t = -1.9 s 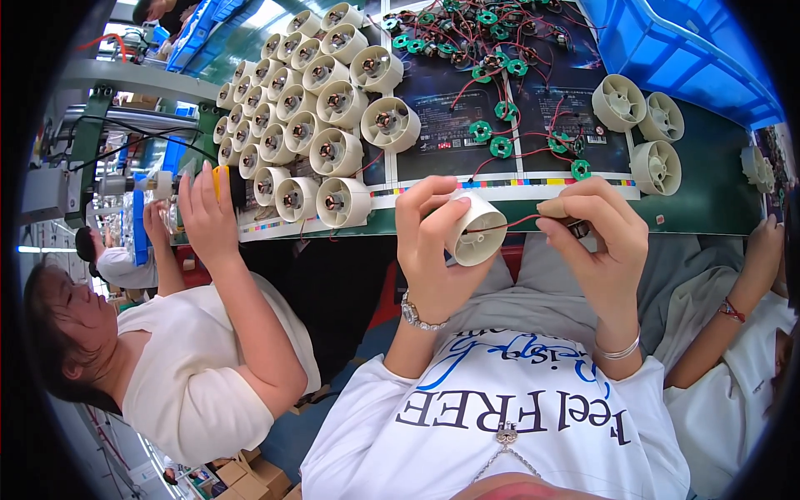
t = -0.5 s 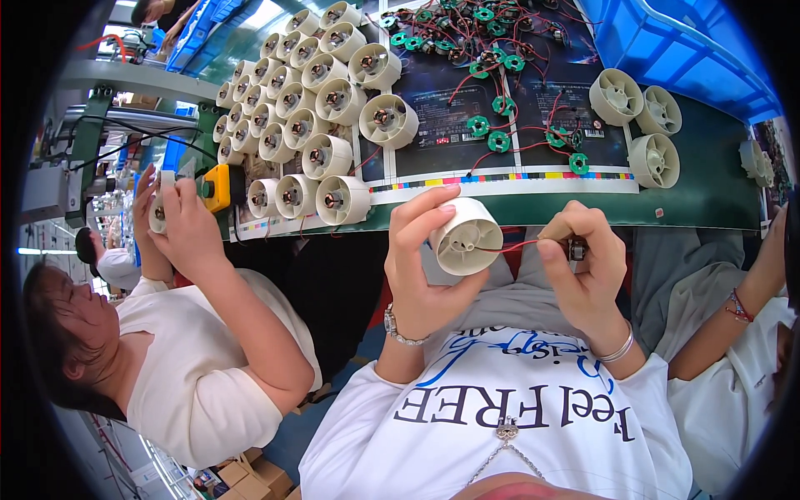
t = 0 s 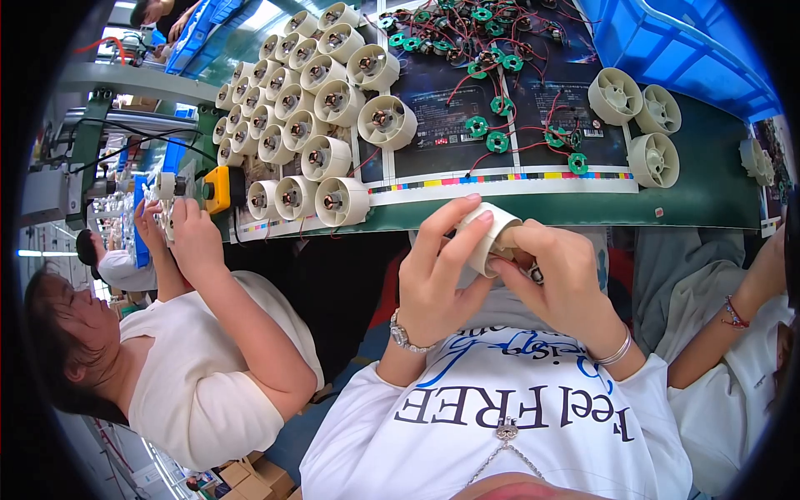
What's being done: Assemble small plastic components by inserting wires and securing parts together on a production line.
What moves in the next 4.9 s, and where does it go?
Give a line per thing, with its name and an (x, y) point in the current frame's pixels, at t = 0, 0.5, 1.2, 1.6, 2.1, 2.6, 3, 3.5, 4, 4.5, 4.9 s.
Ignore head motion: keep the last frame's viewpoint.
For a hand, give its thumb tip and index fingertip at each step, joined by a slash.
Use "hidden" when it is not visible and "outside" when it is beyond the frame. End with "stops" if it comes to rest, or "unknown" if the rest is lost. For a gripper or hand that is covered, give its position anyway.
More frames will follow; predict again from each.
white plastic fan housing: (490, 239) (500, 248) (513, 302) (515, 276) (515, 258) (504, 241) (510, 268) (541, 284) (562, 243) (467, 216) (405, 184)
small motor board with red wires: (531, 269) hidden hidden hidden hidden (554, 236) (535, 259) (513, 244) (490, 229) (467, 215) (404, 185)
white plastic fan housing: (754, 160) (754, 160) (754, 160) (754, 160) (754, 160) (754, 160) (754, 160) (754, 160) (754, 160) (754, 160) (721, 154)
left hand: (490, 256)/(490, 217) (492, 267)/(496, 234) (551, 311)/(526, 256) (550, 283)/(527, 235) (538, 289)/(516, 236) (517, 265)/(507, 219) (516, 288)/(515, 244) (568, 290)/(551, 242) (549, 287)/(541, 235) (483, 235)/(468, 199) (428, 201)/(393, 177)
right hand: (503, 263)/(509, 248) (523, 263)/(520, 252) (520, 303)/(514, 265) (522, 276)/(511, 246) (535, 276)/(536, 242) (545, 252)/(543, 227) (529, 279)/(523, 258) (525, 289)/(524, 252) (568, 266)/(568, 241) (641, 183)/(654, 151) (697, 163)/(713, 131)

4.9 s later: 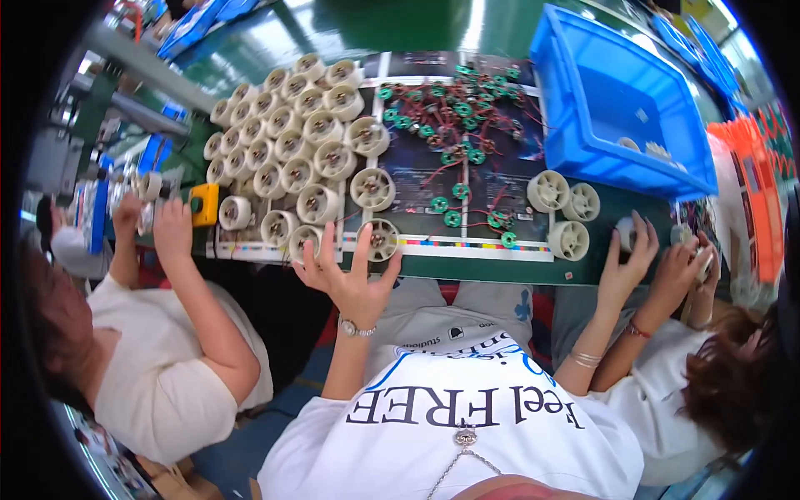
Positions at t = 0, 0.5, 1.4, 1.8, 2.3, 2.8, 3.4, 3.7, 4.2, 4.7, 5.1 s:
white plastic fan housing: (379, 239) (313, 231) (303, 237) stops
small motor board with red wires: (379, 240) (311, 233) (301, 238) stops
white plastic fan housing: (629, 234) (435, 258) (365, 235) stops
left hand: (389, 250)/(368, 229) (341, 235)/(309, 214) (414, 354)/(423, 348) (419, 357)/(425, 351) (413, 356)/(418, 353) (397, 313)/(396, 312) (434, 327)/(443, 312) (431, 324)/(439, 312) (428, 296)/(434, 286) (435, 291)/(443, 273) (415, 310)/(430, 289)
right hand: (612, 235)/(630, 212) (437, 276)/(436, 244) (477, 352)/(471, 344) (468, 345)/(461, 335) (501, 329)/(512, 331) (464, 312)/(471, 316) (474, 308)/(477, 306) (541, 276)/(552, 269) (545, 241)/(561, 211) (560, 240)/(581, 214) (609, 235)/(625, 220)

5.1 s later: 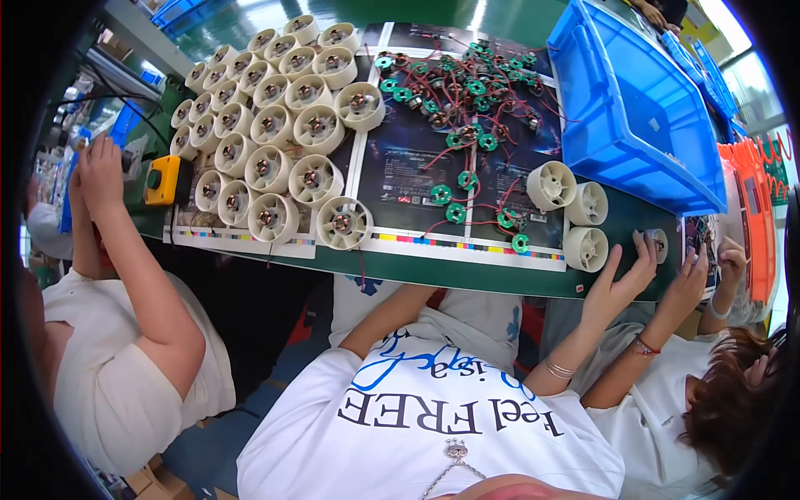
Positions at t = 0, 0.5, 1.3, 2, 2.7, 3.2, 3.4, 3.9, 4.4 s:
white plastic fan housing: (654, 245) (636, 253) (337, 245) (302, 220) stops
white plastic fan housing: (586, 249) (586, 249) (586, 249) (586, 249) (586, 246) (438, 319) (423, 291) (422, 290) (439, 306)
small motor board with red wires: (506, 219) (506, 219) (506, 219) (506, 219) (506, 219) (506, 219) (506, 219) (558, 261) (534, 291)
left hand: (392, 315)/(411, 293) (426, 305)/(455, 273) (300, 229)/(302, 203) (421, 256)/(427, 236) (474, 304)/(482, 285) (450, 348)/(440, 281) (447, 328)/(430, 258) (446, 310)/(436, 255) (457, 324)/(455, 273)
right hand: (620, 248)/(638, 233) (627, 252)/(642, 243) (355, 287)/(334, 281) (343, 275)/(330, 264) (557, 259)/(572, 243) (440, 341)/(447, 328) (488, 278)/(500, 262) (544, 267)/(548, 253) (509, 293)/(510, 274)

